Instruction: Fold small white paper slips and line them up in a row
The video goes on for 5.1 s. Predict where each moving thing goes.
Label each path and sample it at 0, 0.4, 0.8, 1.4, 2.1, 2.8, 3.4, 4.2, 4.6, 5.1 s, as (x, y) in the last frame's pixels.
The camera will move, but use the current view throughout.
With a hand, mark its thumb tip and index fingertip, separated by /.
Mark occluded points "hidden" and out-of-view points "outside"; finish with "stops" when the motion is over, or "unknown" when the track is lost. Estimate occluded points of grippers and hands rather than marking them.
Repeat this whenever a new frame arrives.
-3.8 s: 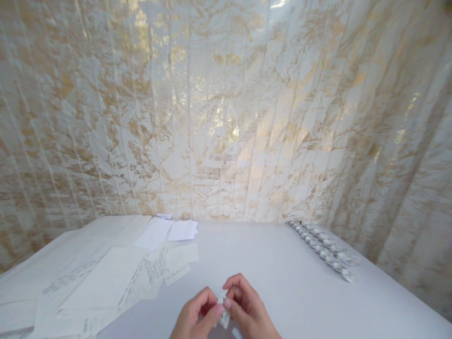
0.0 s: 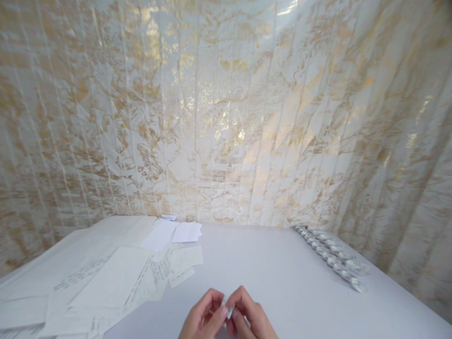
small folded white paper slip: (227, 309) (225, 310) (224, 315) (227, 309) (228, 303) (227, 310) (227, 315) (230, 314) (224, 318) (225, 317)
left hand: (225, 304)/(226, 313) (229, 309)/(225, 318) (233, 310)/(221, 328) (232, 318)/(223, 321) (226, 307)/(224, 308) (227, 308)/(221, 318) (227, 303)/(217, 305) (228, 301)/(225, 324) (225, 296)/(220, 323) (226, 298)/(218, 323)
right hand: (227, 309)/(229, 316) (229, 306)/(228, 309) (228, 307)/(232, 314) (231, 305)/(229, 300) (232, 308)/(228, 304) (228, 308)/(233, 313) (232, 305)/(230, 298) (234, 317)/(227, 318) (228, 320)/(226, 323) (224, 328)/(219, 318)

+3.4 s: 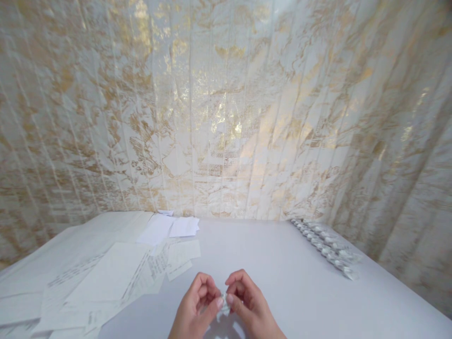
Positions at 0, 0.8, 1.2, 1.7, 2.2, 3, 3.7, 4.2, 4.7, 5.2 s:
small folded white paper slip: (224, 305) (227, 304) (221, 308) (222, 307) (222, 305) (223, 300) (224, 295) (224, 301) (219, 288) (220, 292)
left hand: (224, 294)/(214, 296) (224, 292)/(222, 314) (222, 288)/(217, 313) (223, 289)/(216, 313) (223, 289)/(219, 315) (228, 297)/(216, 316) (223, 289)/(225, 303) (223, 299)/(220, 302) (213, 283)/(211, 290) (220, 292)/(219, 292)
right hand: (229, 296)/(227, 289) (231, 307)/(224, 308) (225, 310)/(223, 313) (221, 317)/(216, 309) (222, 298)/(226, 310) (226, 296)/(225, 291) (228, 294)/(227, 292) (224, 297)/(222, 303) (225, 288)/(228, 300) (219, 298)/(225, 312)

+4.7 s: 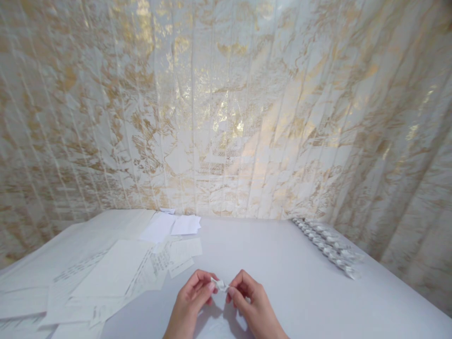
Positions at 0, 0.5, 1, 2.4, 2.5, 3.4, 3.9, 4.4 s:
small folded white paper slip: (221, 285) (222, 290) (221, 291) (223, 297) (222, 295) (225, 300) (225, 302) (220, 299)
left hand: (215, 280)/(213, 287) (222, 290)/(221, 290) (223, 289)/(217, 313) (219, 299)/(217, 292) (219, 299)/(216, 291) (218, 299)/(219, 294) (216, 301)/(220, 295) (204, 302)/(214, 291)
right hand: (227, 286)/(230, 298) (221, 295)/(226, 309) (224, 296)/(233, 312) (232, 293)/(229, 290) (232, 297)/(228, 290) (238, 304)/(227, 288) (237, 306)/(226, 289) (238, 310)/(226, 292)

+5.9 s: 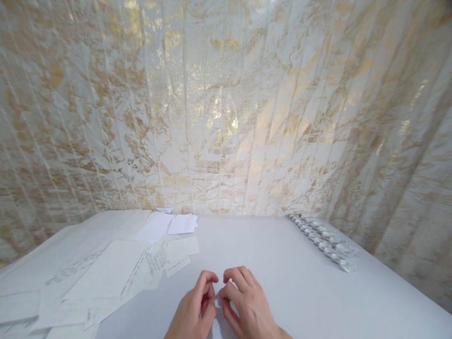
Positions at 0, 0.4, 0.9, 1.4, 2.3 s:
small folded white paper slip: (218, 299) (216, 297) (255, 275) (354, 269) (351, 267)
left hand: (214, 299)/(217, 288) (212, 303)/(217, 289) (219, 307)/(220, 294) (220, 304)/(221, 297) (219, 307)/(220, 303)
right hand: (230, 299)/(221, 301) (225, 299)/(218, 306) (254, 268)/(258, 279) (354, 270)/(355, 275) (352, 272)/(350, 272)

